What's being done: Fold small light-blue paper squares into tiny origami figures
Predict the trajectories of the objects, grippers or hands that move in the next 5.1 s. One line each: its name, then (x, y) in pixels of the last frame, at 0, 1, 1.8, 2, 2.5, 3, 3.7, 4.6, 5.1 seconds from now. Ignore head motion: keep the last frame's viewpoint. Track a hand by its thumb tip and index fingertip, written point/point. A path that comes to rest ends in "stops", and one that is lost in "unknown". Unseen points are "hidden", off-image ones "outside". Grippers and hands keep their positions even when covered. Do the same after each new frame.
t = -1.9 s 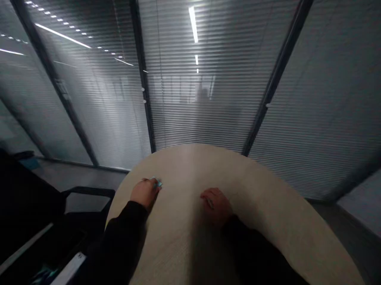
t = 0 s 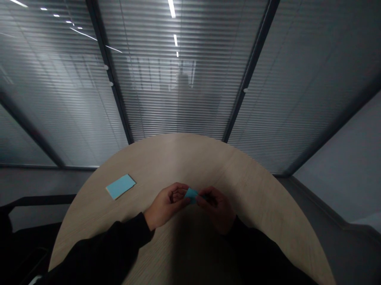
left hand: (192, 200)/(191, 191) (191, 200)/(193, 192) (191, 199)/(192, 193) (190, 199)/(193, 192) (190, 198)/(193, 191) (191, 199)/(194, 193) (186, 191)/(185, 189) (183, 186)/(184, 182) (186, 186)/(188, 184)

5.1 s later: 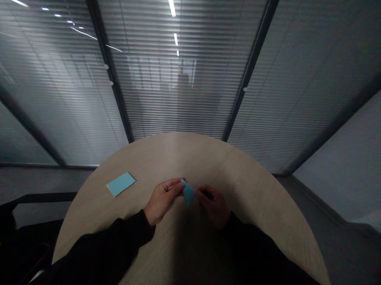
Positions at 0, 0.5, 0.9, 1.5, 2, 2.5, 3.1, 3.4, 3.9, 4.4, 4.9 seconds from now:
small light-blue paper sheet: (188, 193) (189, 191) (189, 189) (193, 186) (193, 187) (189, 190) (187, 195) (190, 189) (192, 186) (192, 186) (188, 193)
left hand: (184, 184)/(187, 182) (189, 189)/(193, 192) (192, 193)/(193, 200) (193, 197)/(192, 203) (192, 199)/(192, 200) (190, 190)/(190, 198) (184, 182)/(184, 188) (191, 192)/(188, 198) (191, 195)/(190, 200) (192, 196)/(189, 203) (188, 189)/(187, 194)
right hand: (194, 191)/(195, 196) (195, 189)/(196, 195) (196, 189)/(197, 195) (200, 186)/(200, 191) (200, 186)/(200, 190) (196, 189)/(196, 194) (193, 192)/(194, 197) (196, 189)/(196, 193) (199, 186)/(199, 190) (199, 187)/(199, 191) (193, 192)/(194, 198)

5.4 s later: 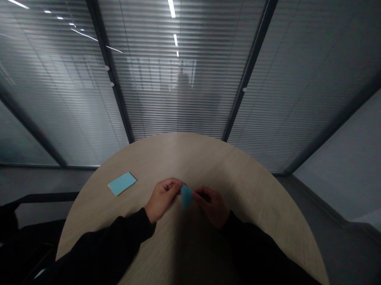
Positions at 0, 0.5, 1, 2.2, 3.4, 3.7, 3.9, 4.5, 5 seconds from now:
small light-blue paper sheet: (186, 196) (191, 186) (194, 190) (189, 189) (189, 197) stops
left hand: (183, 182)/(184, 187) (189, 190)/(185, 176) (189, 193)/(191, 179) (188, 197)/(189, 195) (191, 200)/(190, 203) (191, 197)/(192, 199) (191, 197)/(192, 198) (187, 187)/(187, 188) (184, 184)/(185, 186)

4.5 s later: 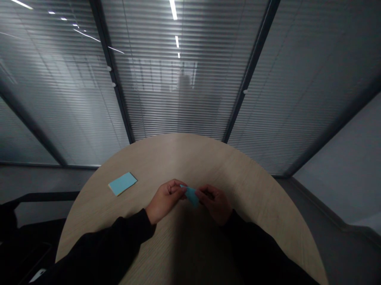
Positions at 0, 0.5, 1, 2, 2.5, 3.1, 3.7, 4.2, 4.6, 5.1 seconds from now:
small light-blue paper sheet: (191, 196) (190, 196) (190, 194) (189, 193) (189, 193) (190, 190) (191, 186) (193, 185) (193, 184) (190, 190)
left hand: (188, 188)/(187, 189) (185, 185)/(185, 186) (186, 185)/(188, 183) (182, 180)/(185, 183) (188, 185)/(186, 192) (191, 190)/(190, 198) (193, 194)/(193, 200) (193, 196)/(192, 200) (191, 194)/(190, 201) (188, 190)/(186, 199)

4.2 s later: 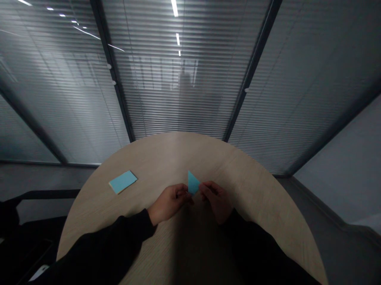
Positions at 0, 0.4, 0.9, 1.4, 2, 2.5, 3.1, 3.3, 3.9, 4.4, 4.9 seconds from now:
small light-blue paper sheet: (193, 184) (193, 183) (190, 189) (188, 196) (189, 194) (189, 191) (191, 185) (190, 185) (194, 188) (190, 195) (190, 183)
left hand: (193, 195)/(192, 199) (192, 192)/(190, 200) (189, 188)/(186, 197) (187, 184)/(185, 191) (187, 183)/(188, 183) (190, 189)/(186, 197) (187, 190)/(186, 197) (187, 190)/(186, 197) (194, 198)/(193, 183) (189, 189)/(189, 182) (183, 182)/(185, 180)
right hand: (200, 184)/(201, 191) (199, 185)/(200, 191) (192, 192)/(194, 198) (191, 196)/(194, 201) (192, 194)/(196, 201) (193, 193)/(196, 200) (195, 190)/(196, 196) (196, 190)/(196, 197) (193, 193)/(198, 199) (195, 192)/(200, 195) (198, 193)/(189, 187)

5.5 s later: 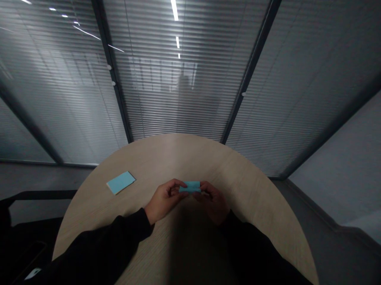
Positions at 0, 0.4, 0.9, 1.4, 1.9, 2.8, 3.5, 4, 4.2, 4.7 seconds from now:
small light-blue paper sheet: (190, 187) (190, 190) (189, 191) (188, 193) (186, 197) (192, 195) (189, 190) (188, 190) (188, 190) (195, 187)
left hand: (188, 194)/(186, 188) (188, 195)/(188, 186) (187, 193)/(187, 188) (187, 192)/(187, 188) (190, 203)/(189, 203) (192, 208)/(186, 208) (189, 197)/(188, 201) (190, 198)/(185, 205) (190, 197)/(185, 204) (186, 187)/(185, 196)
right hand: (193, 193)/(197, 194) (193, 192)/(198, 181) (194, 189)/(195, 192) (194, 189)/(196, 194) (193, 192)/(194, 195) (200, 187)/(200, 190) (188, 198)/(188, 198) (212, 176)/(210, 180) (198, 187)/(195, 188) (197, 188)/(198, 194)

